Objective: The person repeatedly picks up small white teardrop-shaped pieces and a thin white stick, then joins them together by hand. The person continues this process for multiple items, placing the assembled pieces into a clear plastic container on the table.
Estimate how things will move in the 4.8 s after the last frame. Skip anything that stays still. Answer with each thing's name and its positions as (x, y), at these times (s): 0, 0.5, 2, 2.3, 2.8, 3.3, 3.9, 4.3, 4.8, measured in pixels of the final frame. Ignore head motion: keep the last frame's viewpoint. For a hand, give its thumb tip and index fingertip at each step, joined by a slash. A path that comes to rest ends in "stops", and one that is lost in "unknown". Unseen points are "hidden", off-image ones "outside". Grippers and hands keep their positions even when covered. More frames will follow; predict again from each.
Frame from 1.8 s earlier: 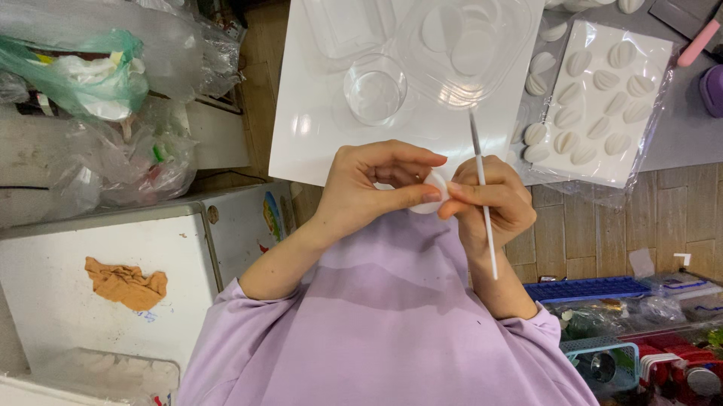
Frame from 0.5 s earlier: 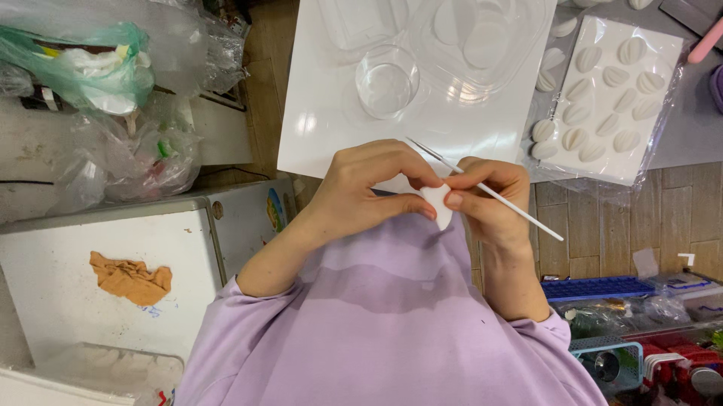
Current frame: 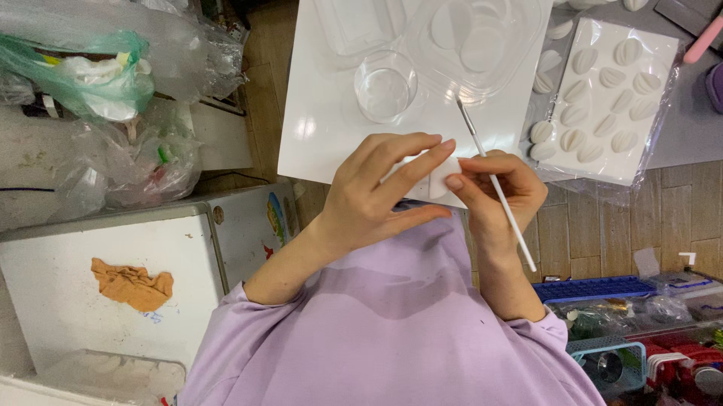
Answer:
thin white brush: (496, 184) (481, 189) (469, 180) (473, 183) (474, 180) (445, 78) (494, 175) (509, 193) (530, 179)
white layered paper bud: (443, 178) (436, 179) (415, 176) (412, 174) (419, 167) (355, 152) (384, 159) (389, 169) (489, 194)
left hand: (449, 209)/(450, 147) (436, 229)/(431, 154) (411, 214)/(412, 158) (414, 206)/(412, 156) (407, 174)/(405, 151) (342, 149)/(349, 134) (367, 152)/(380, 136) (376, 159)/(389, 145) (442, 124)/(444, 115)
right hand: (449, 181)/(465, 167) (432, 203)/(461, 183) (436, 180)/(457, 170) (445, 177)/(457, 166) (426, 171)/(458, 162) (409, 89)/(420, 80) (461, 163)/(461, 153) (463, 197)/(455, 175) (491, 186)/(502, 181)

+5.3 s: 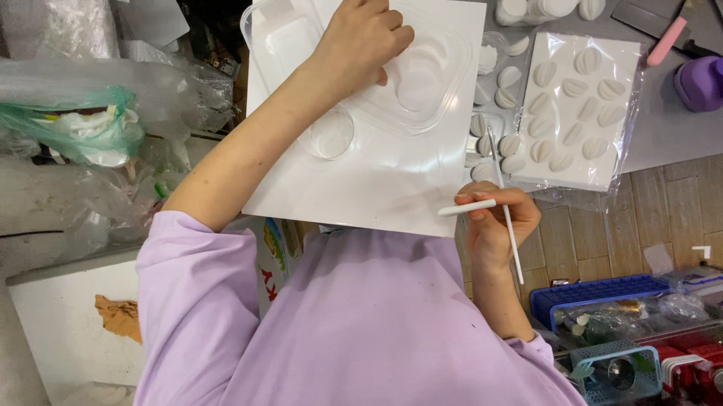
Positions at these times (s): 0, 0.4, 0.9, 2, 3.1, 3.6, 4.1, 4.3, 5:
thin white brush: (505, 203) (482, 182) (468, 173) (455, 188) (454, 167) (437, 180) (437, 191) (434, 192) (452, 203)
white layered paper bud: (467, 208) (435, 182) (412, 170) (398, 182) (405, 181) (394, 202) (388, 214) (386, 212) (395, 211)
thin white paper disc: hidden (380, 109) (386, 157) (396, 176) (405, 180) (394, 201) (388, 213) (386, 211) (395, 211)
left hand: (381, 77)/(387, 49) (381, 105)/(382, 89) (370, 154)/(367, 158) (376, 178)/(375, 166) (393, 204)/(394, 163) (392, 219)/(385, 182) (362, 205)/(374, 198) (382, 241)/(372, 196) (382, 241)/(374, 188)
right hand: (473, 210)/(482, 199) (441, 184)/(453, 171) (419, 173)/(434, 160) (400, 183)/(419, 181) (419, 173)/(431, 166) (410, 193)/(422, 187) (405, 206)/(420, 199) (405, 203)/(419, 197) (411, 208)/(428, 205)

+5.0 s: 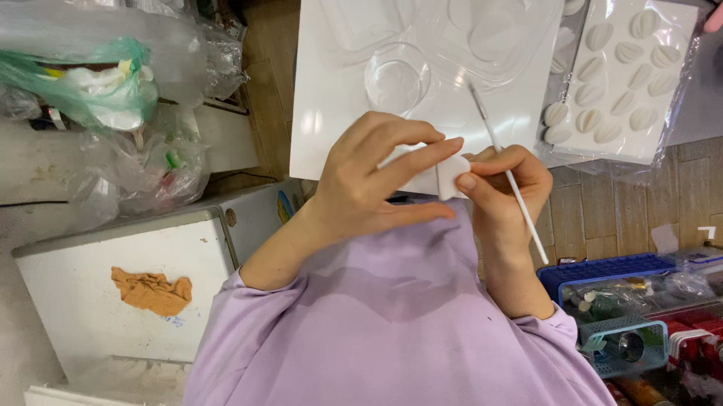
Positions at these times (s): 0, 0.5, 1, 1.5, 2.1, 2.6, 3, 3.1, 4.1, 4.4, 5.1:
thin white brush: (507, 171) (550, 183) (613, 205) (605, 215) (477, 252) (448, 278) (462, 283) (463, 279) (617, 224) (617, 249) (610, 152)
white layered paper bud: (452, 177) (509, 199) (586, 216) (570, 240) (446, 305) (405, 337) (407, 323) (408, 318) (578, 122) (591, 109) (622, 76)
left hand: (445, 208)/(447, 147) (487, 236)/(509, 162) (554, 247)/(574, 194) (552, 262)/(556, 217) (448, 320)/(434, 273) (398, 344)/(395, 303) (407, 299)/(402, 284) (407, 295)/(404, 274) (571, 139)/(582, 90) (588, 91)/(614, 45) (461, 183)/(462, 172)
right hand: (461, 177)/(480, 173) (506, 215)/(525, 191) (561, 228)/(587, 208) (557, 238)/(576, 216) (466, 278)/(470, 251) (436, 303)/(442, 275) (445, 313)/(444, 279) (442, 305)/(444, 276) (589, 208)/(590, 211) (594, 234)/(595, 232) (591, 135)/(571, 122)

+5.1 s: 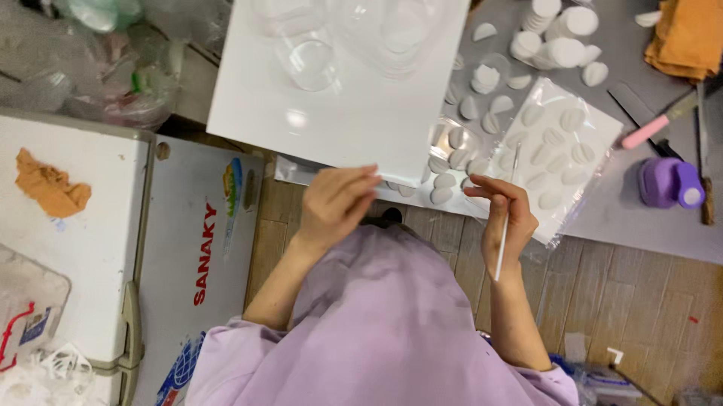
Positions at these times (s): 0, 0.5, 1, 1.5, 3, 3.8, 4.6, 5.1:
thin white brush: (507, 212) (506, 43) (496, 54) (483, 87) (463, 134) (453, 145) (421, 127) (445, 149)
thin white paper disc: hidden (418, 28) (418, 28) (425, 45) (366, 68) (352, 77) (342, 103) (325, 85)
left hand: (374, 191)/(374, 179) (314, 137)/(308, 115) (307, 174)/(310, 154) (341, 60)/(340, 36) (392, 112)/(411, 58) (368, 110)/(399, 70) (359, 141)/(396, 99) (366, 145)/(368, 133)
right hand: (495, 190)/(487, 175) (459, 53)/(481, 36) (449, 80)/(481, 49) (444, 74)/(459, 67) (435, 141)/(432, 130) (423, 142)/(421, 137) (449, 156)/(421, 164) (385, 153)/(398, 134)

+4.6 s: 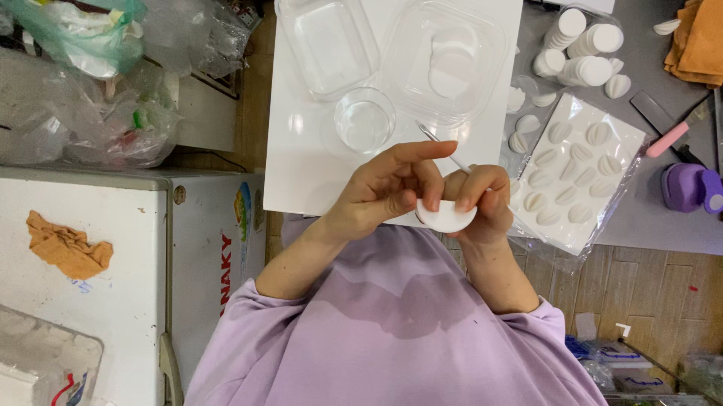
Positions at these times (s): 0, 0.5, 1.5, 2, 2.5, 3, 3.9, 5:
thin white brush: (465, 169) (498, 196) (493, 185) (507, 188) (505, 210) (468, 146) (515, 210) (495, 163)
thin white paper disc: (445, 215) (421, 196) (430, 189) (437, 185) (417, 193) (333, 182) (404, 218) (364, 174)
left hand: (415, 201)/(446, 151) (417, 199)/(418, 186) (409, 190)/(410, 166) (423, 217)/(421, 183) (410, 221)/(385, 169) (316, 209)/(324, 168) (375, 226)/(392, 206) (359, 187)/(362, 151)
right hand: (500, 200)/(467, 206) (432, 200)/(446, 183) (442, 178)/(451, 164) (452, 180)/(461, 169) (424, 222)/(451, 199) (441, 143)/(433, 135) (527, 250)/(475, 212) (450, 164)/(440, 152)

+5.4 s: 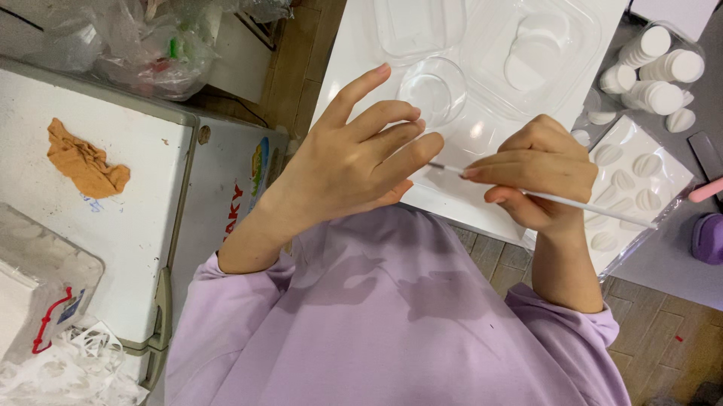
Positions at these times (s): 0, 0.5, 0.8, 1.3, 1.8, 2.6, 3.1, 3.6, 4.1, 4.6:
thin white brush: (542, 195) (535, 211) (557, 210) (511, 176) (541, 190) (555, 190) (569, 172) (562, 169) stops
thin white paper disc: hidden hidden hidden (475, 194) (496, 179) (504, 172) (498, 162) (492, 162) (489, 161) (485, 180)
thin white paper disc: hidden hidden hidden hidden hidden (516, 66) (503, 147) (491, 153) (488, 155) (484, 175)
left hand: (403, 154)/(424, 144) (411, 153)/(431, 146) (424, 153)/(439, 151) (460, 202)/(483, 176) (501, 67)/(505, 58) (515, 49)/(514, 48) (491, 139)/(478, 132) (483, 150)/(467, 154) (479, 150)/(466, 156) (479, 161)/(481, 148)
right hand: (474, 195)/(471, 168) (481, 209)/(471, 189) (501, 205)/(489, 184) (502, 208)/(490, 184) (507, 182)/(526, 187) (518, 175)/(539, 182) (512, 163)/(542, 173) (500, 160)/(531, 178) (496, 159)/(527, 175) (493, 171)/(528, 187)

